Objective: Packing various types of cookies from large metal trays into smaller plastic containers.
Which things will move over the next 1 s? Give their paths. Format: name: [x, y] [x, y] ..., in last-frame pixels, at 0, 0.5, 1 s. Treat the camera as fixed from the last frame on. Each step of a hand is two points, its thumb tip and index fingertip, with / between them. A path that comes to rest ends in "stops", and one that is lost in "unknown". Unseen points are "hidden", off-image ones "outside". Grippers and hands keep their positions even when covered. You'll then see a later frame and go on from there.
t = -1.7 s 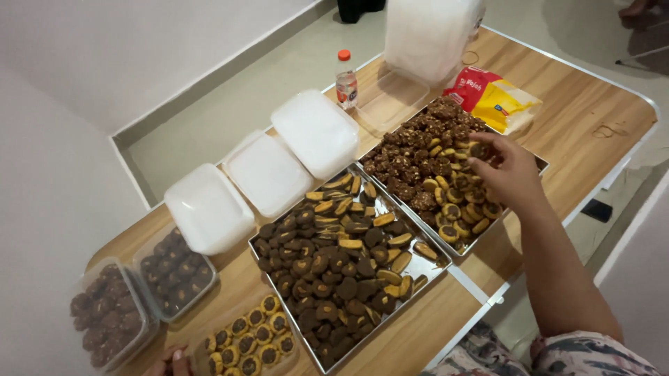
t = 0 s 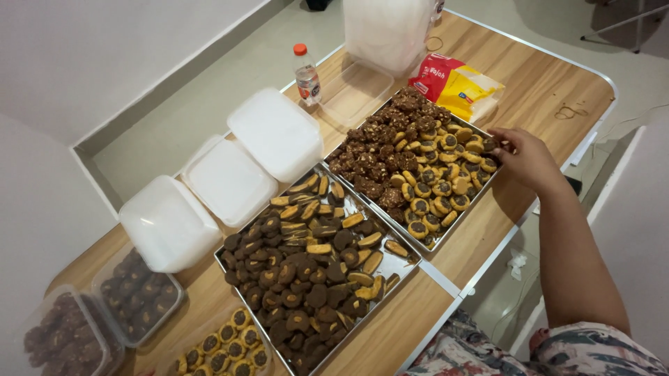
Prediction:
round chocolate-centered cookie: [491, 144] [493, 144] [440, 150]
right hand: [498, 150]/[487, 131] [493, 147]/[491, 129] [442, 158]/[435, 137]

